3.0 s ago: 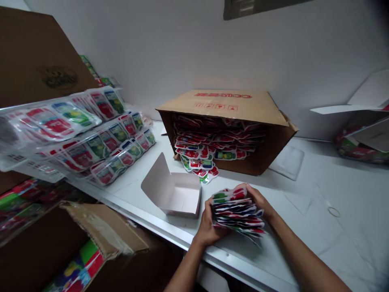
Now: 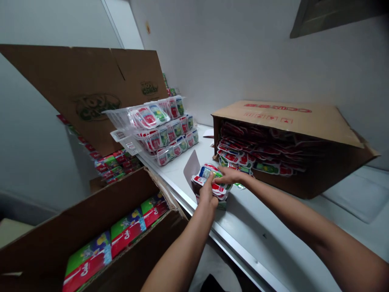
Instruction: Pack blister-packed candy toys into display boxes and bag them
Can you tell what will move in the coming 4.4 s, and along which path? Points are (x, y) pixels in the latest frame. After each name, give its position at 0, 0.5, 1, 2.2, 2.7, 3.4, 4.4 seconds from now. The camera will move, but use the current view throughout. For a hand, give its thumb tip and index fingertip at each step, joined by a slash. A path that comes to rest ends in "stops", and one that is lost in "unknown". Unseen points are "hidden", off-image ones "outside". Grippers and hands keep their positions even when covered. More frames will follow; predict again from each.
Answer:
stack of red and green candy packets: (211, 180) (209, 184) (208, 183) (245, 212) (245, 212) (281, 233) (273, 236)
Cola and Sprite display box: (210, 195) (210, 197) (212, 196) (248, 232) (251, 234) (267, 250) (257, 246)
left hand: (214, 170)/(215, 172) (214, 192)/(210, 190) (195, 184)/(199, 183) (224, 206)/(224, 197) (224, 212)/(226, 204) (274, 215)/(274, 204) (293, 225)/(288, 221)
right hand: (213, 183)/(216, 175) (214, 188)/(208, 174) (208, 192)/(205, 173) (234, 212)/(233, 190) (237, 226)/(226, 203) (302, 232)/(289, 223) (297, 240)/(295, 227)

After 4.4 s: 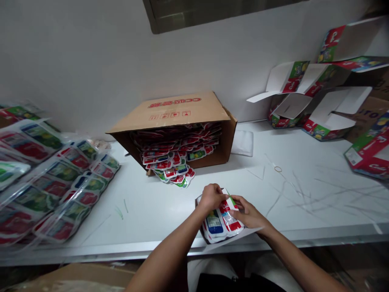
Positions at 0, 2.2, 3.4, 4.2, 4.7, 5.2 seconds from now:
stack of red and green candy packets: (221, 218) (222, 219) (217, 221) (222, 226) (220, 229) (222, 226)
Cola and Sprite display box: (222, 223) (225, 224) (220, 227) (223, 231) (222, 233) (224, 230)
left hand: (227, 196)/(224, 196) (218, 216)/(199, 199) (205, 219)/(197, 211) (198, 225)/(199, 213) (208, 234)/(198, 215) (202, 224)/(200, 215)
right hand: (231, 210)/(228, 197) (236, 216)/(230, 207) (217, 234)/(203, 223) (198, 227)/(204, 230) (197, 227)/(204, 226) (197, 224)/(203, 224)

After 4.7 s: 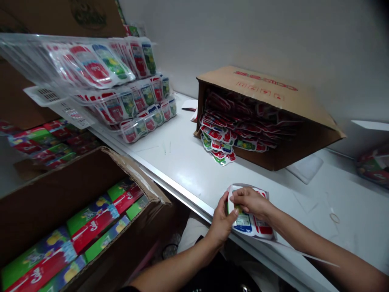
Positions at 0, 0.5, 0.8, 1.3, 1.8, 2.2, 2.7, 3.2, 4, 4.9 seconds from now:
stack of red and green candy packets: (252, 216) (253, 215) (253, 213) (254, 210) (254, 197) hidden hidden hidden hidden hidden
Cola and Sprite display box: (252, 220) (252, 219) (252, 216) (250, 215) (251, 214) (248, 208) (250, 213) (250, 216) (251, 213) (249, 213)
left hand: (239, 210)/(229, 190) (235, 200)/(230, 192) (236, 200)/(231, 192) (235, 201)/(236, 201) (243, 227)/(243, 205) (244, 199)/(236, 181) (243, 196)/(236, 183) (244, 198)/(237, 182) (244, 181)/(244, 181) (247, 180)/(245, 183)
right hand: (229, 198)/(235, 202) (228, 196)/(232, 200) (249, 189)/(248, 188) (268, 209)/(263, 200) (277, 232)/(272, 208) (270, 217)/(271, 201) (247, 192)/(244, 179) (250, 191)/(245, 184) (264, 192)/(259, 187) (263, 186)/(260, 183)

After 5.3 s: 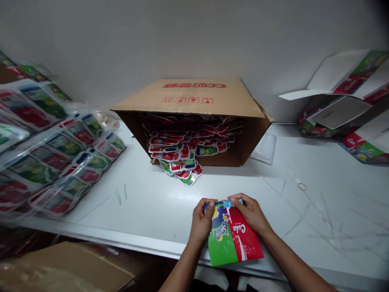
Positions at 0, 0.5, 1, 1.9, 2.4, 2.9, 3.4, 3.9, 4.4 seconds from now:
Cola and Sprite display box: (232, 232) (233, 238) (240, 206) (240, 216) (244, 219) stops
clear plastic bag: hidden hidden hidden (262, 142) (306, 150) (275, 190) (251, 201) (250, 173) (250, 172)
left hand: (217, 202)/(216, 203) (221, 206)/(217, 199) (235, 199)/(234, 197) (237, 200)/(237, 199) (239, 190)/(224, 174) (253, 204)/(245, 204) (232, 187)/(234, 177) (269, 208)/(241, 181) (260, 201)/(248, 197)
right hand: (231, 199)/(230, 200) (261, 215)/(247, 206) (257, 238)/(256, 217) (269, 144)/(270, 142) (335, 146)/(333, 147) unknown

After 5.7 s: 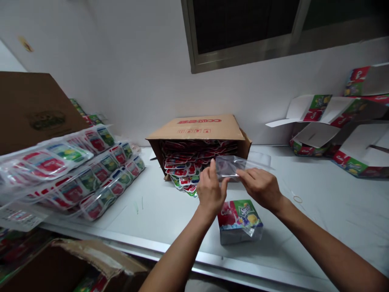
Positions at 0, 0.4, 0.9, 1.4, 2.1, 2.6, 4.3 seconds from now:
Cola and Sprite display box: (239, 221) (239, 221) (239, 221) (238, 219) (239, 216) (239, 215) (230, 208)
clear plastic bag: (238, 169) (230, 160) (242, 190) (248, 211) (247, 214) (244, 225) (232, 214)
left hand: (224, 177)/(214, 161) (218, 169)/(216, 161) (220, 218)/(211, 201) (230, 243)/(219, 211) (231, 234)/(215, 202) (232, 234)/(214, 196) (222, 204)/(218, 198)
right hand: (241, 176)/(237, 173) (250, 171)/(247, 171) (262, 215)/(260, 212) (269, 226)/(264, 222) (254, 226)/(252, 196) (254, 231)/(255, 191) (250, 212)/(243, 204)

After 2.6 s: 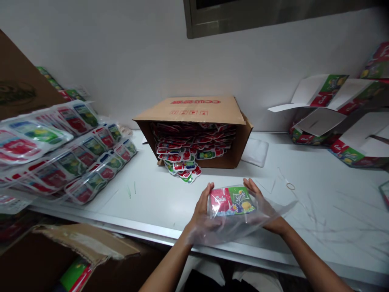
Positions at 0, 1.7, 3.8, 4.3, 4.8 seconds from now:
Cola and Sprite display box: (232, 204) (224, 196) stops
clear plastic bag: (237, 215) (225, 203) stops
left hand: (225, 224)/(208, 185) (215, 193)/(212, 186) (203, 229)/(206, 236) (203, 221)/(222, 220) (210, 227)/(223, 223)
right hand: (247, 220)/(251, 181) (243, 201)/(237, 192) unknown

